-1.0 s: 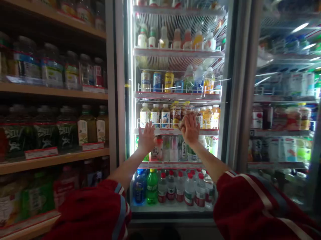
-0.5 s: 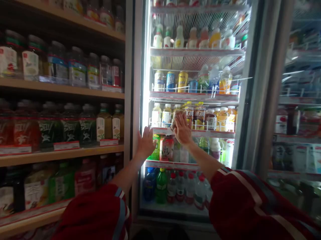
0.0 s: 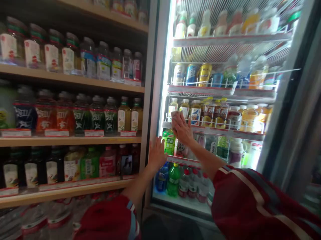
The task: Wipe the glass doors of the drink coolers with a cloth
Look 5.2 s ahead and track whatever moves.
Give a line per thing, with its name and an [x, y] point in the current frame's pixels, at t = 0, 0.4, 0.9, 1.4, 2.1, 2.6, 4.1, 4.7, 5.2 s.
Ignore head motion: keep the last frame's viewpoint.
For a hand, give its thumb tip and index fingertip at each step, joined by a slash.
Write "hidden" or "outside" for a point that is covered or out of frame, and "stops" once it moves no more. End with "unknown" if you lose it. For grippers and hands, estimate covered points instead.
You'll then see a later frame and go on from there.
small beige cloth: [176, 119] [171, 127] [186, 128] [195, 134] [211, 139] [210, 146] [207, 148] [180, 143] [166, 138]
left hand: [164, 151]/[163, 139] [162, 154]/[161, 142] [168, 154]/[168, 141] [182, 152]/[183, 138] [191, 159]/[195, 144] [198, 162]/[200, 149] [187, 164]/[188, 152] [165, 165]/[165, 152] [160, 164]/[159, 151]
right hand: [173, 130]/[170, 122] [170, 136]/[165, 129] [183, 138]/[179, 130] [195, 143]/[190, 135] [207, 149]/[204, 138] [212, 157]/[206, 147] [206, 157]/[202, 147] [178, 151]/[175, 142] [166, 145]/[161, 137]

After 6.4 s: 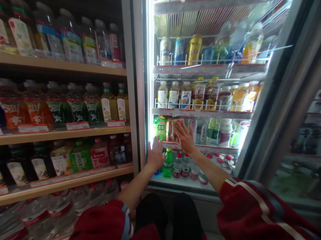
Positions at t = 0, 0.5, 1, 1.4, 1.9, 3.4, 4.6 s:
small beige cloth: [179, 128] [190, 132] [205, 140] [214, 143] [230, 149] [179, 174] [173, 180]
left hand: [163, 153]/[163, 140] [174, 154]/[175, 141] [188, 157]/[191, 144] [194, 159]/[197, 147] [205, 162]/[209, 150] [177, 180]/[177, 177] [173, 178]/[171, 174]
right hand: [176, 137]/[172, 129] [189, 142]/[185, 133] [202, 146]/[203, 135] [212, 149]/[212, 138] [229, 153]/[231, 142] [185, 168]/[180, 167] [178, 177]/[176, 171]

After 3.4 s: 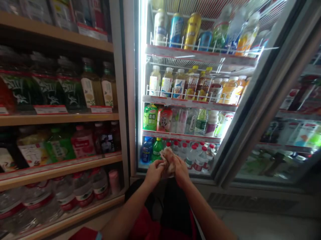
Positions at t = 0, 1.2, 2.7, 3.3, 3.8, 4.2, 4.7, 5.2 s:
small beige cloth: [167, 161] [162, 166] [151, 139] [150, 127] [152, 129] [152, 127] [165, 133] [169, 137]
left hand: [166, 166]/[166, 164] [162, 165]/[160, 161] [154, 146]/[153, 143] [142, 148]/[139, 136] [143, 147]/[144, 133] [145, 147]/[145, 133] [149, 146]/[151, 132] [158, 145]/[161, 133]
right hand: [173, 155]/[169, 154] [167, 164]/[165, 158] [153, 148]/[149, 137] [152, 137]/[145, 132] [154, 138]/[146, 130] [153, 138]/[146, 130] [166, 143]/[159, 134] [170, 146]/[164, 137]

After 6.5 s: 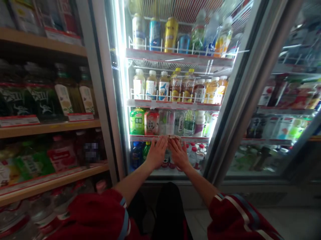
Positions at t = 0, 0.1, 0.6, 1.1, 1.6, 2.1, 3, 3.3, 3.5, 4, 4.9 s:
small beige cloth: [174, 141] [178, 138] [196, 137] [207, 139] [213, 139] [185, 135] [149, 128] [145, 124] [148, 120] [140, 118] [132, 112]
left hand: [163, 150]/[167, 140] [164, 150]/[168, 140] [171, 150]/[177, 140] [174, 151]/[178, 141] [171, 147]/[176, 137] [157, 149]/[161, 138] [141, 147]/[145, 137] [147, 135]/[150, 127] [145, 132]/[149, 124] [141, 129]/[147, 121] [138, 123]/[138, 113]
right hand: [173, 149]/[168, 141] [176, 148]/[172, 139] [190, 145]/[191, 135] [199, 145]/[204, 136] [205, 143]/[211, 135] [180, 144]/[179, 134] [150, 139]/[146, 127] [150, 132]/[149, 118] [157, 125]/[154, 114] [157, 131]/[152, 122] [159, 132]/[153, 123]

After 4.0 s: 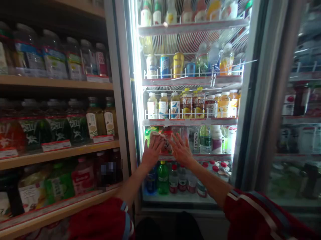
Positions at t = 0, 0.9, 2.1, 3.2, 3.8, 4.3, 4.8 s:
small beige cloth: [156, 137] [148, 131] [168, 136] [200, 134] [220, 128] [229, 119] [244, 108]
left hand: [157, 147]/[163, 139] [154, 142]/[155, 132] [155, 147]/[156, 134] [178, 150]/[182, 139] [181, 136]/[185, 126] [181, 135]/[185, 126] [170, 137]/[178, 127]
right hand: [173, 149]/[168, 140] [176, 150]/[169, 141] [172, 145]/[167, 136] [194, 140]/[194, 132] [210, 131]/[216, 122] [223, 125]/[228, 115] [235, 113]/[244, 104]

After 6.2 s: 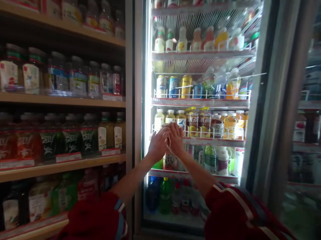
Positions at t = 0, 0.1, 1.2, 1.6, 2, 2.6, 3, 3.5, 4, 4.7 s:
small beige cloth: [169, 133] [169, 129] [157, 121] [149, 118] [163, 119] [166, 122] [164, 128] [181, 126] [209, 124] [219, 129]
left hand: [164, 141]/[167, 131] [169, 138]/[171, 129] [164, 128]/[161, 118] [155, 125]/[153, 115] [165, 128]/[166, 118] [172, 134]/[166, 119] [163, 137]/[159, 124] [162, 138]/[157, 125] [177, 138]/[177, 126] [196, 139]/[198, 127]
right hand: [169, 136]/[167, 126] [169, 139]/[168, 128] [189, 136]/[187, 126] [189, 136]/[187, 126] [189, 136]/[187, 127] [169, 128]/[167, 118] [162, 131]/[158, 124] [176, 128]/[175, 119] [204, 128]/[206, 117] [217, 134]/[221, 122]

